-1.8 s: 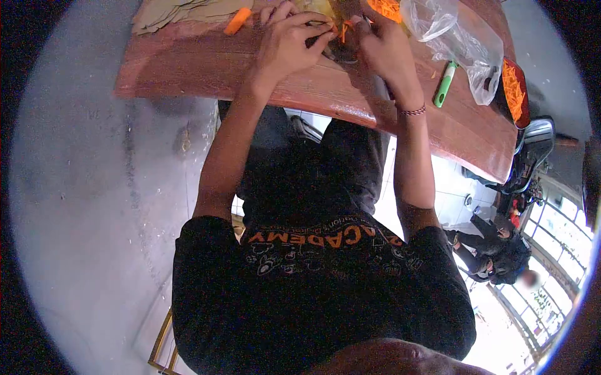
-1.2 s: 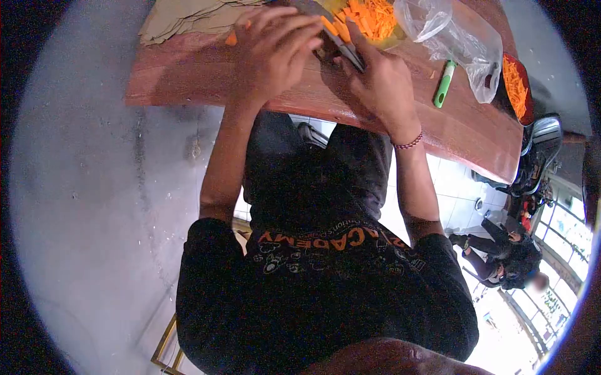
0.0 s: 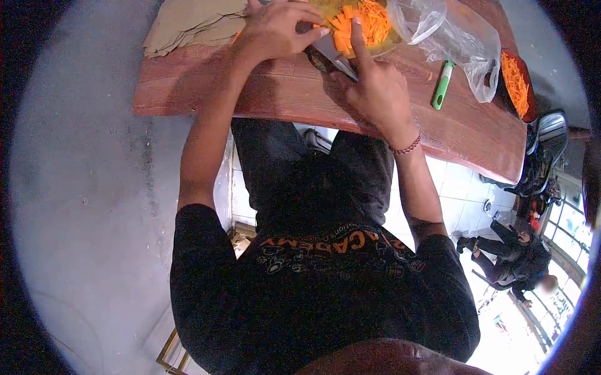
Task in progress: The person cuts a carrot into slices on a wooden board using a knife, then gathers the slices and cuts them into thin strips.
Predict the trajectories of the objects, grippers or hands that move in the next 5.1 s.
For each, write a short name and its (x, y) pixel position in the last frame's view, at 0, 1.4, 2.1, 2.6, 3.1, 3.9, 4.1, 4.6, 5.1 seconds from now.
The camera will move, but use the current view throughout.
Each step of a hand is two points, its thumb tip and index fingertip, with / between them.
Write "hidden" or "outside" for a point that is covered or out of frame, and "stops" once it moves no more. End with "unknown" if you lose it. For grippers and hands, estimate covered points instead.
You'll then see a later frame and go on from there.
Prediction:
steel kitchen knife: (338, 60) (349, 64) (368, 51) (376, 48) (368, 61) (371, 59) (354, 63) (357, 51) (358, 53)
left hand: (318, 30)/(316, 16) (347, 19)/(346, 5) outside (321, 25)/(314, 15) (311, 51)/(307, 41) (306, 34)/(300, 32) (306, 35)/(297, 32) (310, 38)/(306, 30) (306, 41)/(304, 36)
right hand: (336, 77)/(358, 23) (349, 81)/(366, 24) (364, 74)/(395, 25) (378, 69)/(398, 35) (365, 74)/(388, 48) (373, 70)/(397, 43) (356, 79)/(379, 51) (357, 63)/(384, 35) (358, 67)/(385, 40)

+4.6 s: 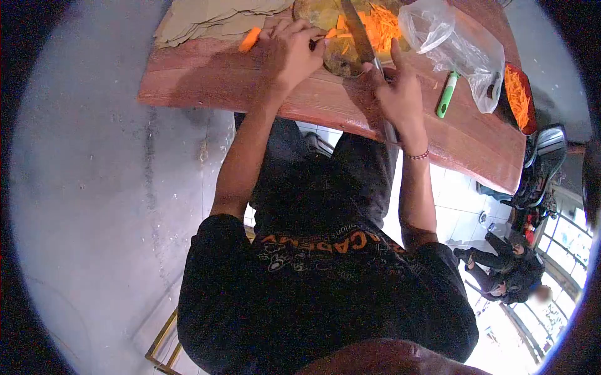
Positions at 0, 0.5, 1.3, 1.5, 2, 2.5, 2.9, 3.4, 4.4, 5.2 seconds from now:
steel kitchen knife: (368, 56) (369, 59) (364, 53) (366, 54) (355, 57) (350, 55) (347, 53) (337, 51) (334, 47) (366, 24)
left hand: (323, 40)/(319, 33) (319, 43)/(317, 38) (318, 51)/(308, 37) (311, 54)/(305, 40) (322, 50)/(312, 43) (321, 52)/(322, 42) (322, 57)/(322, 42) (323, 58)/(322, 45) (321, 60)/(317, 46) (325, 45)/(325, 33)
right hand: (367, 67)/(395, 42) (369, 71)/(395, 47) (364, 66)/(392, 37) (365, 66)/(392, 40) (354, 69)/(377, 46) (351, 67)/(373, 37) (349, 66)/(370, 37) (338, 62)/(340, 50) (334, 59)/(337, 45) (367, 28)/(364, 24)

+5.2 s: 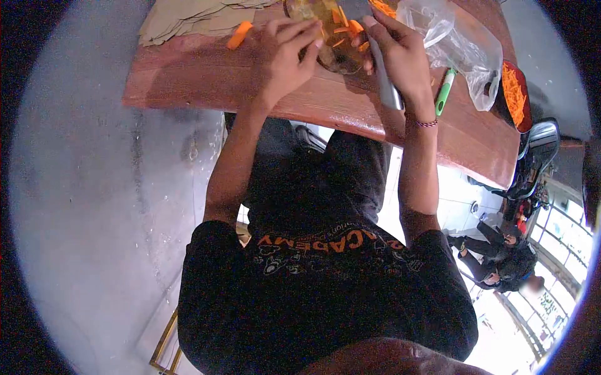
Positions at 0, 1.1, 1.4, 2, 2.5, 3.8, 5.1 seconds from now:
steel kitchen knife: (364, 19) (417, 42) (419, 42) (416, 42) (410, 45) (392, 43) (399, 16)
bunch of flat carrot slices: (353, 30) (368, 27) (361, 26) (355, 22) (356, 23) (358, 26) (370, 24)
left hand: (319, 40)/(319, 28) (373, 36)/(367, 10) (361, 27)/(359, 11) (360, 23)/(354, 12) (362, 27)/(358, 11) (352, 15)/(351, 7) (378, 11)/(373, 2)
right hand: (366, 24)/(361, 19) (418, 50)/(421, 39) (420, 51)/(420, 40) (418, 52)/(416, 39) (413, 54)/(411, 42) (396, 52)/(398, 42) (405, 25)/(404, 17)

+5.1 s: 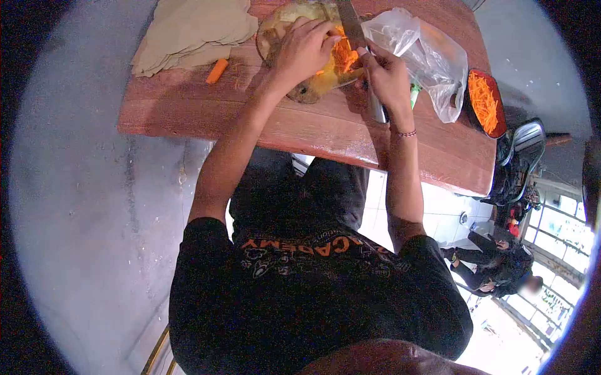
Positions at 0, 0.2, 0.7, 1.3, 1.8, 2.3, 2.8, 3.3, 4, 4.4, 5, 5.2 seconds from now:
steel kitchen knife: (357, 43) (364, 38) (375, 31) (355, 65) (348, 68) (350, 57) (344, 66) stops
bunch of flat carrot slices: (329, 54) (328, 55) (325, 56) (323, 57) (319, 54) (314, 55) (300, 54) (301, 51) stops
pile of thin carrot strips: (346, 54) (350, 51) (348, 47) (337, 46) (348, 42) stops
left hand: (337, 41)/(333, 32) (342, 36)/(339, 29) (352, 55)/(358, 41) (331, 65)/(327, 44) (321, 56)/(320, 47) (316, 52)/(317, 41) (276, 28)/(279, 12) (305, 64)/(281, 49) (279, 44)/(272, 36) (284, 58)/(282, 45) (288, 55)/(282, 49) (278, 48)/(273, 43)
right hand: (362, 51)/(363, 43) (368, 46)/(368, 40) (378, 37)/(377, 32) (360, 76)/(361, 68) (354, 75)/(353, 66) (353, 65)/(354, 56) (348, 73)/(349, 66) (345, 76)/(340, 76) (343, 76)/(336, 78) (343, 76)/(338, 74) (343, 78)/(342, 69) (343, 78)/(343, 68)

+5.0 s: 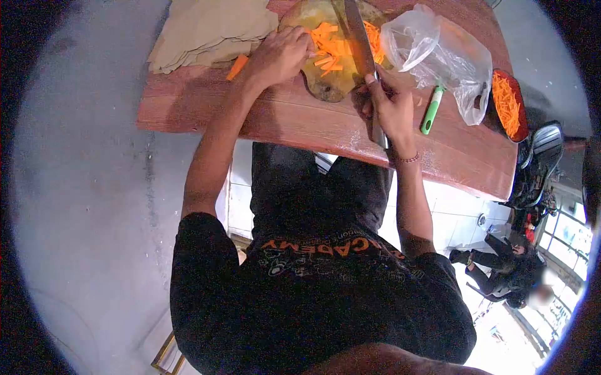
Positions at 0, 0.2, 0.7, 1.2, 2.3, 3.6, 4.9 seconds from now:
steel kitchen knife: (366, 69) (366, 66) (415, 54) (415, 57) (409, 65) (408, 63) (373, 68)
bunch of flat carrot slices: (326, 47) (326, 46) (336, 49) (336, 49) (331, 48) (335, 46) (342, 48)
left hand: (311, 52)/(305, 46) (301, 45)/(296, 40) (371, 21)/(371, 14) (333, 53)/(322, 42) (317, 50)/(310, 46) (339, 61)/(334, 54) (345, 56)/(345, 36)
right hand: (369, 77)/(367, 67) (369, 77)/(368, 67) (417, 62)/(420, 53) (415, 64)/(419, 54) (408, 71)/(413, 60) (405, 71)/(411, 59) (378, 79)/(381, 65)

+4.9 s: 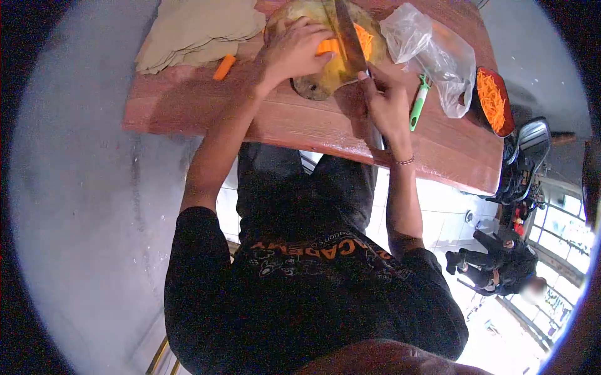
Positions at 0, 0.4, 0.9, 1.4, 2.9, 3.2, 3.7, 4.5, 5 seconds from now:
steel kitchen knife: (358, 66) (352, 68) (349, 68) (342, 43) (340, 54) (335, 34) (340, 56) (346, 38) (338, 52)
bunch of flat carrot slices: (328, 47) (327, 47) (325, 48) (323, 48) (323, 49) (322, 50) (320, 50) (319, 48) (315, 48)
right hand: (363, 76)/(366, 63) (359, 77)/(361, 70) (355, 76)/(356, 68) (344, 52)/(350, 48) (341, 63)/(349, 57) (336, 40)/(340, 37) (340, 65)/(347, 58) (348, 44)/(353, 42) (341, 60)/(344, 56)

